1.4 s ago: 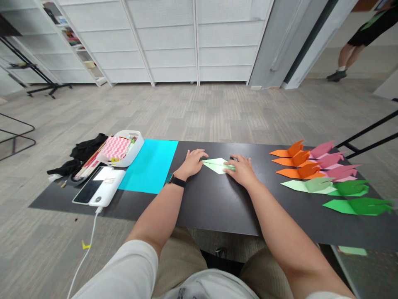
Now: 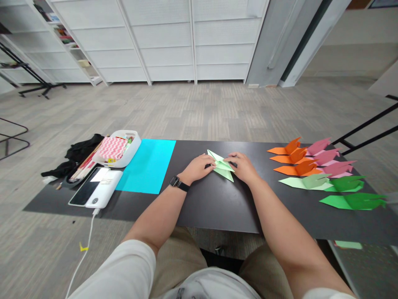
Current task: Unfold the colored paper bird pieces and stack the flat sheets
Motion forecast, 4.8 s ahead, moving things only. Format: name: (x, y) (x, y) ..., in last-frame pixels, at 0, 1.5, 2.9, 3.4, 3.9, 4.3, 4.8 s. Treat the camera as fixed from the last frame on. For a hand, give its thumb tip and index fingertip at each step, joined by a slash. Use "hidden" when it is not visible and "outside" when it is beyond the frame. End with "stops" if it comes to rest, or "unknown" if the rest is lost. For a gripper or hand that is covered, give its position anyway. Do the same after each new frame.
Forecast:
right hand: (229, 164)/(223, 160) (229, 159)/(227, 153) (225, 168)/(223, 168) (223, 168)/(223, 166) (223, 169)/(223, 166) (230, 167)/(231, 162) (226, 169)/(225, 164)

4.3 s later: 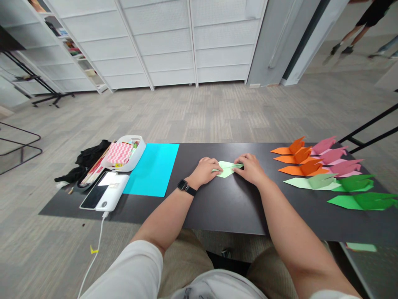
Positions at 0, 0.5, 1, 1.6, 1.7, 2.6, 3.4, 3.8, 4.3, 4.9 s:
left hand: (220, 173)/(222, 172) (213, 168)/(220, 171) (221, 175)/(225, 173) (222, 172)/(227, 167) (221, 172)/(227, 168) (219, 169)/(220, 170) (218, 170)/(222, 170) stops
right hand: (234, 168)/(234, 164) (229, 171)/(228, 165) (230, 166)/(228, 156) (227, 165)/(225, 164) (229, 166)/(225, 164) (227, 171)/(225, 170) (226, 169)/(227, 170) (227, 168)/(228, 167) (233, 168)/(235, 163) (227, 168)/(223, 166)

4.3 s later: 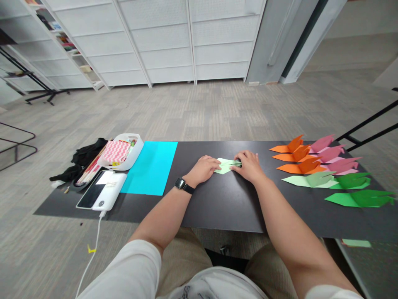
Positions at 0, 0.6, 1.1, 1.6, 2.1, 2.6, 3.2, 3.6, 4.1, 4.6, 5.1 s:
left hand: (216, 168)/(222, 171) (215, 168)/(218, 169) (219, 172)/(220, 168) (216, 167)/(219, 168) (214, 162)/(215, 163) (214, 159)/(213, 162) (221, 176)/(224, 172) (218, 170)/(219, 168) stops
right hand: (232, 166)/(234, 161) (226, 167)/(222, 164) (225, 167)/(222, 165) (226, 166)/(223, 163) (228, 167)/(222, 164) (230, 161)/(229, 163) (230, 165)/(230, 163) (226, 169)/(224, 167) (227, 169)/(227, 170) stops

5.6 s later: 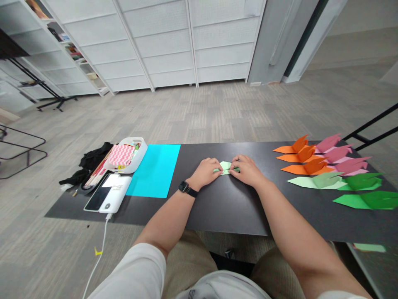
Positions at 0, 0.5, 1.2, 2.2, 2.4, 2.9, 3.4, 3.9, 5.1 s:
left hand: (222, 172)/(222, 172) (223, 173)/(226, 174) (223, 174)/(225, 174) (223, 173)/(226, 171) (223, 172)/(225, 168) (225, 174)/(230, 174) (222, 173)/(225, 172) (222, 170)/(223, 171) (221, 171)/(227, 173)
right hand: (231, 170)/(231, 171) (231, 171)/(231, 167) (234, 169)/(234, 163) (233, 165)/(229, 161) (230, 167)/(227, 165) (232, 167)/(227, 165) (232, 167)/(230, 166) (231, 170)/(229, 168) (228, 170)/(226, 166)

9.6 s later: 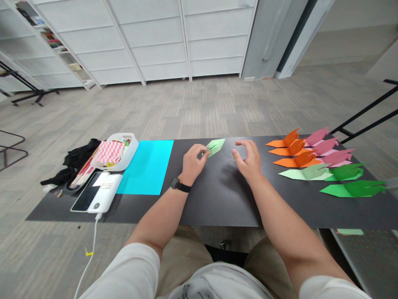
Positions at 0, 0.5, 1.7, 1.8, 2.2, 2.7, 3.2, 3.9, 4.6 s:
light green folded paper bird: (214, 148) (215, 154) (218, 158) (218, 158) (218, 160) (221, 157) (220, 159) (218, 170) (218, 171)
left hand: (208, 152)/(207, 153) (213, 156)/(211, 156) (217, 159)/(218, 158) (217, 159)/(218, 158) (218, 159)/(218, 158) (220, 160)/(219, 159) (217, 157)/(211, 149) (216, 166)/(216, 163) (216, 165)/(218, 161)
right hand: (233, 150)/(233, 143) (218, 160)/(218, 156) (224, 158)/(221, 146) (223, 159)/(220, 146) (224, 158)/(220, 158) (224, 159)/(221, 160) (223, 156)/(227, 163) (222, 165)/(219, 159) (220, 164)/(217, 154)

